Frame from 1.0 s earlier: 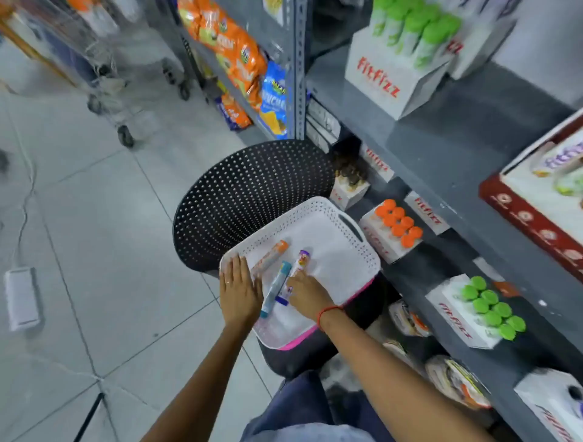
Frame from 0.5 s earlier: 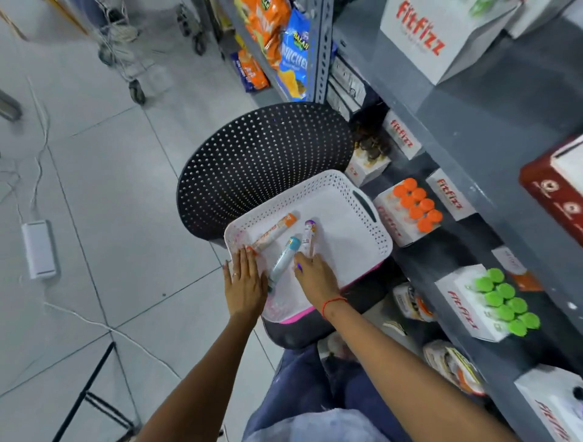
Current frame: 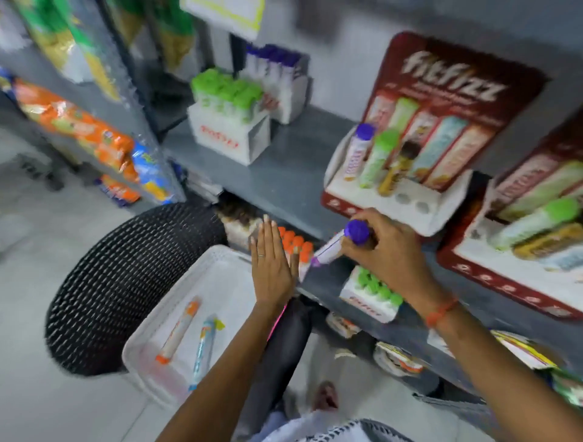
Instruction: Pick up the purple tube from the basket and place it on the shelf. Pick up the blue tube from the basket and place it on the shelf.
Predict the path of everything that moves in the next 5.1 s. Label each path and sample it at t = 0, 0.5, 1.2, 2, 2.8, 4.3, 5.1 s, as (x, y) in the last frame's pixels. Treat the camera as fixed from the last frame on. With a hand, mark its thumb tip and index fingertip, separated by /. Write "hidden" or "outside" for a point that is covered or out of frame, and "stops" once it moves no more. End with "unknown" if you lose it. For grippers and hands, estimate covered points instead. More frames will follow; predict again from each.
white tube with purple cap: (339, 244) (547, 218) (519, 219) (518, 217) (523, 216) stops
light blue tube with blue cap: (203, 353) (203, 353) (203, 353) (203, 353) (203, 353) (404, 233) (450, 184)
left hand: (293, 246)/(272, 224) (362, 250)/(334, 224) (357, 254)/(338, 223) (356, 252)/(339, 221) (269, 281)/(249, 259) (329, 231)/(303, 208) (348, 230)/(318, 202)
right hand: (343, 241)/(354, 229) (570, 197)/outside (529, 205)/(542, 183) (536, 209)/(536, 184) (288, 257)/(290, 241) (417, 229)/(424, 204) (465, 172)/(475, 154)

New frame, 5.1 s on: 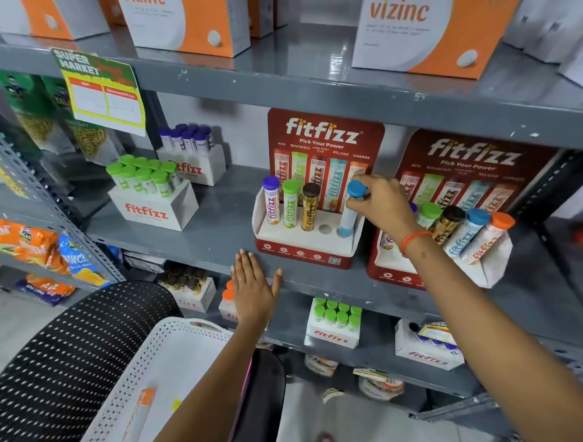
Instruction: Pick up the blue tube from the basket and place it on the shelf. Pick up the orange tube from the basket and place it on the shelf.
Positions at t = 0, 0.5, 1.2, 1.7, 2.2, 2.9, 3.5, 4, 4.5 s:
light blue tube with blue cap: (351, 210) (331, 206) (329, 210) stops
white tube with orange cap: (138, 416) (138, 416) (138, 416) (138, 416) (138, 416) (124, 425) (170, 361) (331, 219) (343, 209)
left hand: (279, 271)/(248, 252) (279, 270)/(248, 251) (278, 270)/(248, 251) (278, 270)/(247, 252) (238, 299)/(206, 283) outside (159, 403)/(128, 396) (269, 264)/(239, 247) (274, 265)/(244, 247)
right hand: (348, 200)/(352, 185) (332, 195)/(337, 175) (327, 204)/(332, 175) (327, 201)/(329, 186) (267, 239)/(268, 225) outside (190, 355)/(177, 342) (344, 221)/(343, 195) (354, 206)/(348, 182)

